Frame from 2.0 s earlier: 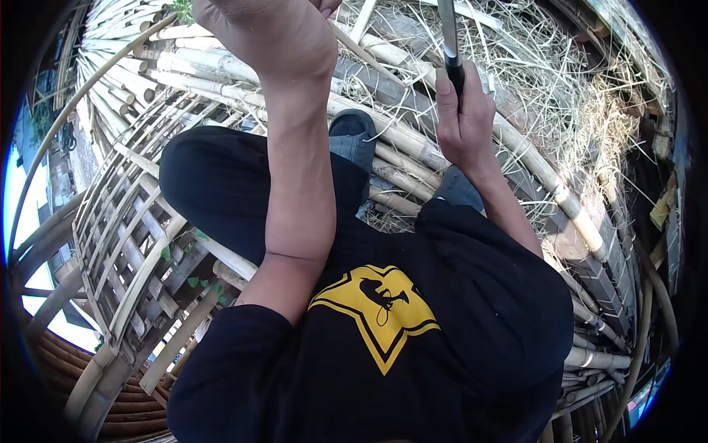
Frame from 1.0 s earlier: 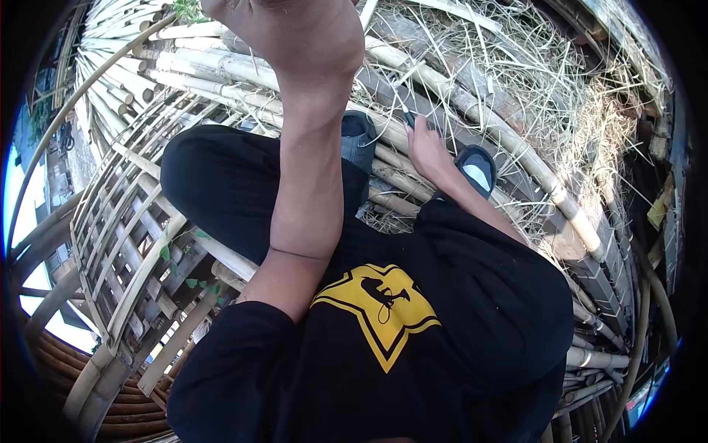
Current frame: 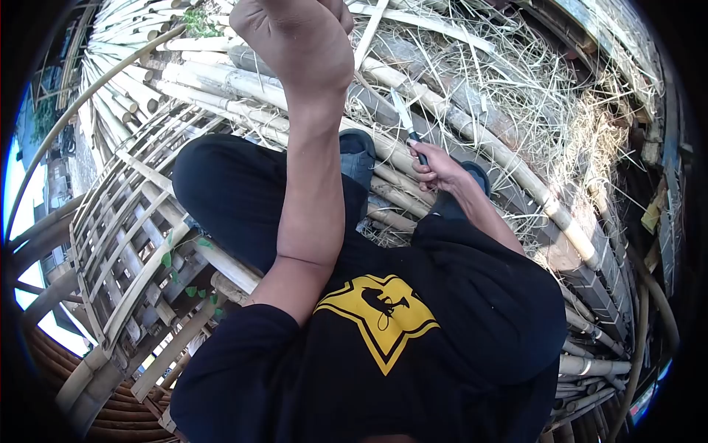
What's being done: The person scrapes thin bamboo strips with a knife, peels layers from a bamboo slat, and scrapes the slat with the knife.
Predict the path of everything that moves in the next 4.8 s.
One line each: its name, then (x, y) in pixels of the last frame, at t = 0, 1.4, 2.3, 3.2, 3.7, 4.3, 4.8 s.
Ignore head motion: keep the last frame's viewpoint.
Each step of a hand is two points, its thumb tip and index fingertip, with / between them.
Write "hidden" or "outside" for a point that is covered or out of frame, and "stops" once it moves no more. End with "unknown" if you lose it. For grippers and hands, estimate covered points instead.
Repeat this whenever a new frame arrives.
black-handled knife: (409, 128) (415, 125) (444, 99) (483, 65) (470, 77) (429, 72) (450, 88)
thin pale bamboo slat: hidden (380, 94) (349, 56) (449, 64) (446, 58) (428, 56) (444, 64)
left hand: outside/(288, 15) outside/(368, 14) outside/(301, 15) (451, 88)/(458, 98) (431, 86)/(437, 95) (437, 86)/(442, 90) (442, 96)/(449, 102)
right hand: (413, 142)/(415, 156) (415, 142)/(426, 160) (434, 122)/(432, 137) (452, 108)/(445, 98) (481, 98)/(485, 91) (452, 88)/(463, 83) (471, 94)/(480, 92)

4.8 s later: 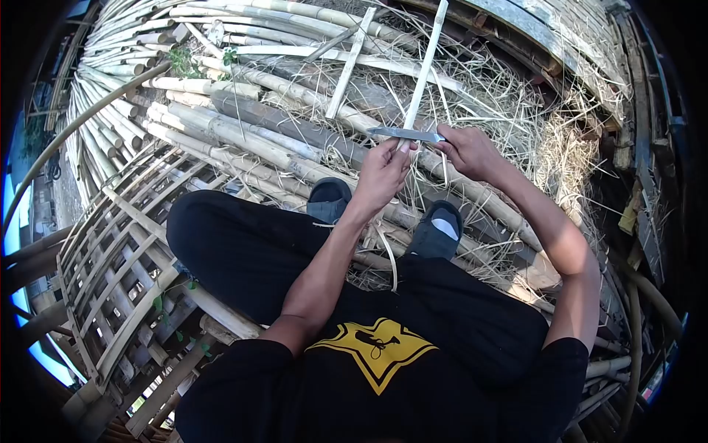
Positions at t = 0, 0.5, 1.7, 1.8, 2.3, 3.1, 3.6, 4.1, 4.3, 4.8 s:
black-handled knife: (418, 136) (555, 38) (433, 130) (441, 117) (457, 87) (593, 80) (427, 135) (492, 82) (440, 125) (470, 90)
thin pale bamboo slat: (412, 115) (425, 127) (423, 130) (419, 131) (411, 134) (406, 132) (417, 129) (418, 136) (421, 135) (412, 138)
left hand: (411, 146)/(417, 151) (419, 161)/(428, 163) (419, 147)/(423, 137) (418, 147)/(423, 136) (413, 144)/(416, 135) (404, 147)/(410, 152) (415, 144)/(421, 141) (417, 149)/(424, 143) (418, 149)/(425, 146) (411, 149)/(418, 146)
right hand: (437, 141)/(446, 137) (557, 51)/(555, 62) (455, 134)/(463, 132) (461, 126)/(469, 123) (467, 97)/(476, 115) (586, 87)/(577, 100) (446, 146)/(455, 140) (508, 103)/(513, 114) (460, 139)/(468, 137) (475, 101)/(482, 121)

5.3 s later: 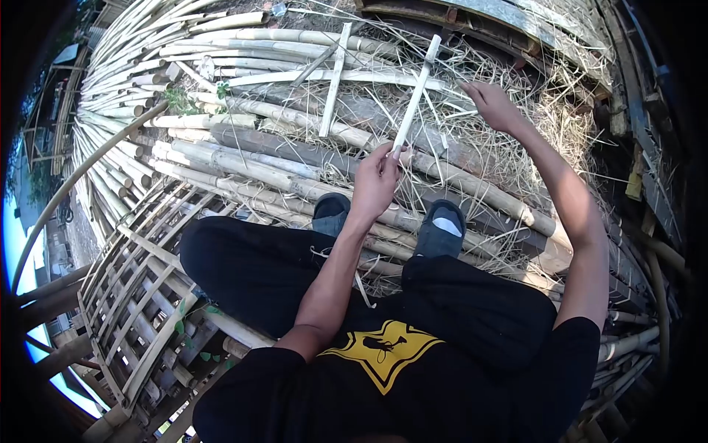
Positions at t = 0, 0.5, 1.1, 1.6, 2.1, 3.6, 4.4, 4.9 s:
black-handled knife: (451, 73) (450, 66) (600, 71) (440, 78) (502, 45) (417, 130) (404, 156) (560, 33)
thin pale bamboo slat: (397, 146) (399, 142) (378, 135) (416, 144) (433, 138) (399, 117) (402, 122) (407, 126)
left hand: (398, 153)/(404, 151) (400, 152)/(407, 149) (378, 146)/(387, 142) (411, 161)/(420, 163) (422, 177)/(420, 188) (402, 151)/(407, 159) (401, 163)/(404, 173) (411, 163)/(418, 160)
right hand: (464, 85)/(474, 93) (467, 80)/(476, 82) (595, 72)/(600, 83) (421, 106)/(424, 123) (480, 52)/(472, 61) (434, 133)/(449, 126) (425, 166)/(433, 159) (561, 50)/(558, 62)

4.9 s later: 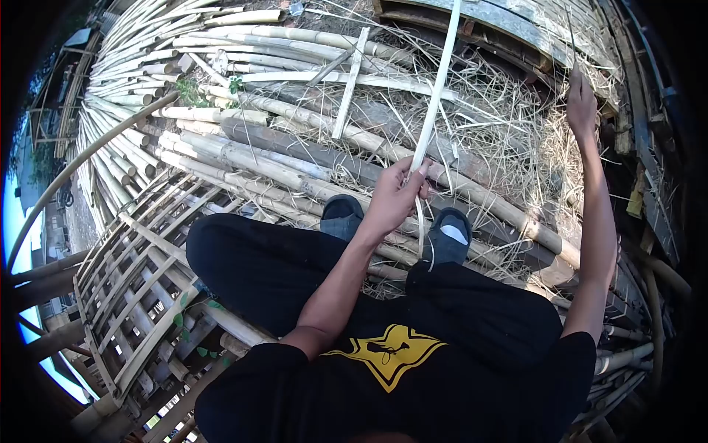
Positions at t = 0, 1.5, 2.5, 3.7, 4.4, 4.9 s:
black-handled knife: (574, 53) (424, 151) (425, 151) (438, 137) (509, 74) (444, 110)
thin pale bamboo slat: (426, 133) (416, 130) (422, 132) (427, 133) (462, 145) (431, 139)
left hand: (428, 169)/(434, 167) (411, 162)/(418, 165) (423, 169)/(426, 171) (420, 162)/(421, 156) (446, 179)/(451, 182) (428, 166)/(434, 171)
right hand: (574, 70)/(570, 81) (448, 154)/(456, 150) (444, 163)/(455, 165) (457, 147)/(467, 152) (491, 80)/(482, 97) (455, 129)/(465, 138)

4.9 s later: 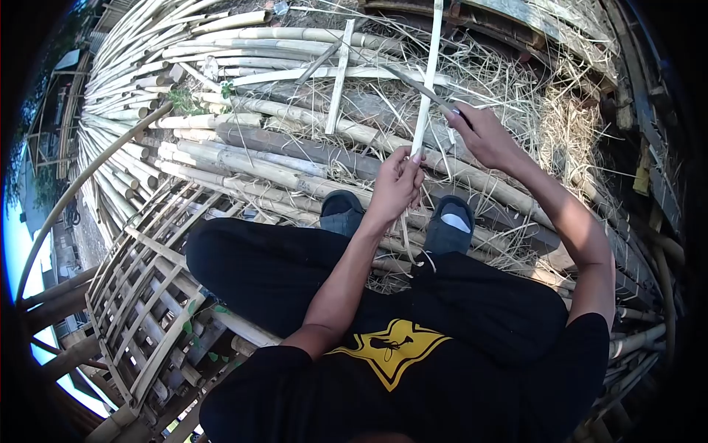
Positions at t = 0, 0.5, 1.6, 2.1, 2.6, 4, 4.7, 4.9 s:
black-handled knife: (431, 95) (427, 146) (471, 51) (417, 144) (548, 28) (497, 54) (468, 73) (430, 120)
thin pale bamboo slat: (420, 127) (418, 126) (439, 126) (413, 123) (430, 119) (421, 137) (434, 132) (412, 127)
left hand: (419, 155)/(426, 160) (417, 156)/(422, 157) (432, 163)/(438, 161) (412, 151)/(417, 157) (423, 165)/(433, 159) (419, 161)/(423, 152) (427, 162)/(435, 164) (414, 151)/(422, 149)
right hand: (444, 114)/(457, 123) (447, 152)/(456, 148) (453, 71)/(463, 88) (438, 155)/(442, 149) (554, 41)/(555, 54) (509, 68)/(516, 85) (453, 88)/(460, 110) (450, 129)/(456, 134)

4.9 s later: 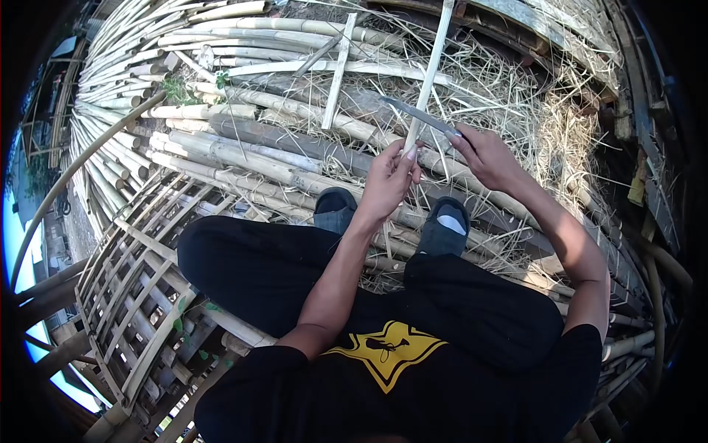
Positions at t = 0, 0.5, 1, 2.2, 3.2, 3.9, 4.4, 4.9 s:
black-handled knife: (434, 122) (427, 143) (606, 36) (560, 28) (635, 62) (453, 118) (590, 70) (577, 103)
thin pale bamboo slat: (415, 127) (416, 125) (414, 128) (411, 131) (403, 129) (438, 151) (530, 62) (530, 62)
left hand: (416, 152)/(424, 150) (416, 153)/(420, 155) (415, 156)/(423, 147) (409, 167)/(418, 160) (412, 156)/(419, 150) (437, 167)/(442, 170) (389, 134)/(395, 134) (350, 101)/(334, 94)
right hand: (454, 132)/(459, 137) (445, 149)/(456, 144) (600, 54)/(589, 70) (564, 38)/(562, 56) (625, 73)/(611, 86) (439, 137)/(445, 151) (574, 62)/(568, 71) (565, 98)/(562, 111)

